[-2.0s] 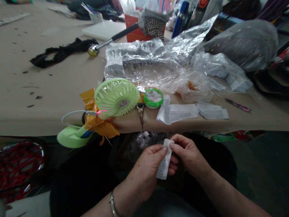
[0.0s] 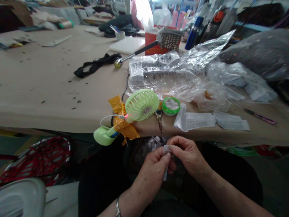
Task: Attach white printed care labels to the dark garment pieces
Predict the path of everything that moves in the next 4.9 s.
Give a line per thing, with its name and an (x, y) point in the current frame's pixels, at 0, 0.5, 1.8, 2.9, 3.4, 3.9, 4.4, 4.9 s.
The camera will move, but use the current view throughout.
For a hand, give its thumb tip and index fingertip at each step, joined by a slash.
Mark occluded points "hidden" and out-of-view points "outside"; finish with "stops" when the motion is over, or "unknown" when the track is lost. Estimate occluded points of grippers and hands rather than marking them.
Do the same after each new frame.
white printed care label set: (166, 158) (161, 142) (162, 144) hidden hidden hidden hidden hidden
white printed care label set: hidden hidden hidden (183, 116) (185, 127) (185, 151) (187, 155) (189, 156)
white printed care label: hidden hidden hidden hidden hidden hidden (199, 131) (189, 156)
left hand: (172, 151)/(175, 160) (160, 139)/(164, 142) (159, 144)/(163, 148) (172, 152)/(175, 153) (188, 137)/(193, 144) (190, 141)/(191, 144) (191, 143)/(194, 147) (198, 147)/(200, 149)
right hand: (169, 146)/(170, 150) (164, 138)/(164, 142) (169, 144)/(166, 143) (188, 130)/(186, 132) (196, 142)/(194, 146) (201, 135)/(197, 128) (204, 138)/(198, 138) (193, 160)/(190, 164)

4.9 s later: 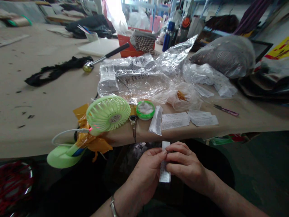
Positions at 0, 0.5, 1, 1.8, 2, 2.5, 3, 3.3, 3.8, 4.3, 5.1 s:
white printed care label set: (165, 163) (166, 164) (167, 164) (159, 165) (158, 167) (161, 175) (159, 186) (158, 185) (149, 178) (140, 169) (137, 148)
white printed care label: hidden (203, 119) (199, 133) (159, 166) hidden hidden hidden hidden hidden hidden hidden
left hand: (172, 152)/(175, 153) (171, 152)/(171, 155) (171, 152)/(173, 155) (163, 153)/(164, 156) (164, 153)/(166, 157) (166, 161)/(172, 167) (167, 172)/(171, 179) (167, 170)/(170, 182) (158, 163)/(160, 170) (147, 158)/(151, 165) (134, 147)/(140, 150)
right hand: (169, 166)/(166, 171) (200, 132)/(200, 122) (201, 142)/(197, 140) (163, 173)/(158, 175) (165, 175)/(159, 172) (162, 154)/(165, 158) (169, 184)/(154, 169) (163, 178)/(156, 168) (155, 163)/(149, 150) (142, 152)/(144, 157) (140, 144)/(138, 146)

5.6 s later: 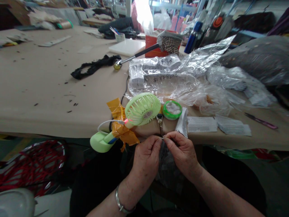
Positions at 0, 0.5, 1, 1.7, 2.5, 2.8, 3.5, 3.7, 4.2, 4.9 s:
white printed care label set: hidden hidden (186, 123) (183, 157) (189, 163) (188, 163) (191, 166) (188, 166) (185, 166) (188, 178)
white printed care label: hidden hidden hidden hidden hidden hidden (225, 143) (190, 164) (185, 166) hidden
left hand: (160, 141)/(165, 146) (161, 151)/(162, 144) (179, 152)/(182, 155) (192, 146)/(192, 148) (198, 149)/(200, 154) (199, 152)/(197, 154) (197, 155)/(199, 158) (198, 156)/(199, 156) (190, 155)/(191, 156) (195, 165)/(198, 174)
right hand: (166, 139)/(164, 142) (188, 144)/(186, 140) (191, 139)/(190, 141) (200, 140)/(196, 131) (194, 168)/(190, 173) (209, 159)/(208, 149) (229, 154)/(226, 151) (198, 174)/(192, 176) (190, 176)/(185, 178) (204, 177)/(184, 154)

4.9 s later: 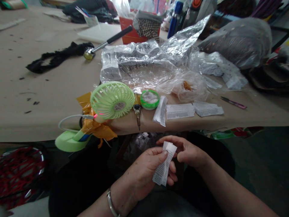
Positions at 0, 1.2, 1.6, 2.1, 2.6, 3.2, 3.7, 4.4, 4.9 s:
white printed care label set: (164, 164) (162, 169) (158, 164) (157, 168) (159, 174) (158, 188) (158, 201) (157, 193) (147, 169)
left hand: (170, 151)/(174, 159) (171, 159)/(173, 171) (165, 154)/(168, 161) (164, 157)/(169, 160) (166, 165)/(172, 167) (168, 174)/(170, 186) (170, 185)/(171, 196) (171, 185)/(171, 185) (153, 154)/(157, 159)
right hand: (177, 160)/(162, 142) (168, 162)/(158, 154) (164, 153)/(158, 140) (163, 150)/(165, 151) (164, 147)/(160, 151) (160, 166)/(156, 161) (164, 181)/(155, 172) (165, 188)/(154, 177) (156, 169)/(152, 145)

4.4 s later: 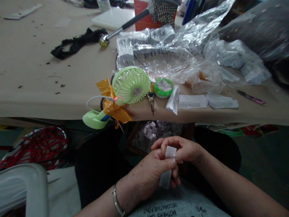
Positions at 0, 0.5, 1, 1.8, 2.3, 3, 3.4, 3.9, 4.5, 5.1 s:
white printed care label set: (168, 168) (158, 149) (156, 143) (156, 148) (152, 125) (152, 122) (152, 122) (152, 124) hidden hidden
left hand: (180, 162)/(180, 163) (165, 137)/(167, 141) (159, 132)/(163, 132) (164, 137)/(166, 149) (152, 128)/(156, 129) (150, 120)/(154, 124) (150, 119)/(154, 123) (149, 123)/(154, 127) (149, 131)/(152, 129) (164, 137)/(167, 138)
right hand: (176, 164)/(165, 155) (166, 150)/(163, 129) (159, 159)/(166, 132) (157, 133)/(159, 136) (155, 123)/(156, 128) (156, 118)/(155, 123) (155, 117)/(155, 121) (157, 125)/(155, 124) (171, 92)/(167, 87) (177, 113)/(173, 114)

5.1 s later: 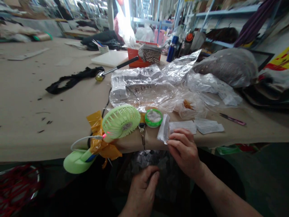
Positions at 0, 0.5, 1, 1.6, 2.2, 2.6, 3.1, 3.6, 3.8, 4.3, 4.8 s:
white printed care label set: (166, 129) (167, 150) (167, 166) (172, 169) (175, 173) (176, 173) (175, 175) (172, 174) (171, 175) (171, 176) (173, 189)
white printed care label: hidden hidden (182, 129) (179, 162) (175, 173) (177, 173) (176, 175) hidden hidden hidden hidden
white printed care label: hidden hidden hidden hidden hidden (209, 126) (219, 131) (172, 174) (171, 175) hidden hidden
left hand: (159, 172)/(163, 174) (167, 146)/(173, 151) (171, 153)/(173, 156) (176, 155)/(180, 156) (182, 159)/(182, 160) (182, 160)/(179, 161) (181, 159)/(181, 161) (181, 162)/(180, 162) (179, 162)/(177, 161) (177, 160)/(179, 163) (180, 173)/(184, 184)
right hand: (170, 144)/(166, 145) (175, 166)/(172, 171) (184, 139)/(180, 134) (184, 159)/(180, 161) (181, 174)/(178, 174) (208, 140)/(207, 129) (219, 139)/(216, 136) (176, 180)/(172, 183) (176, 181)/(171, 184) (181, 181)/(177, 172) (180, 182)/(171, 172)

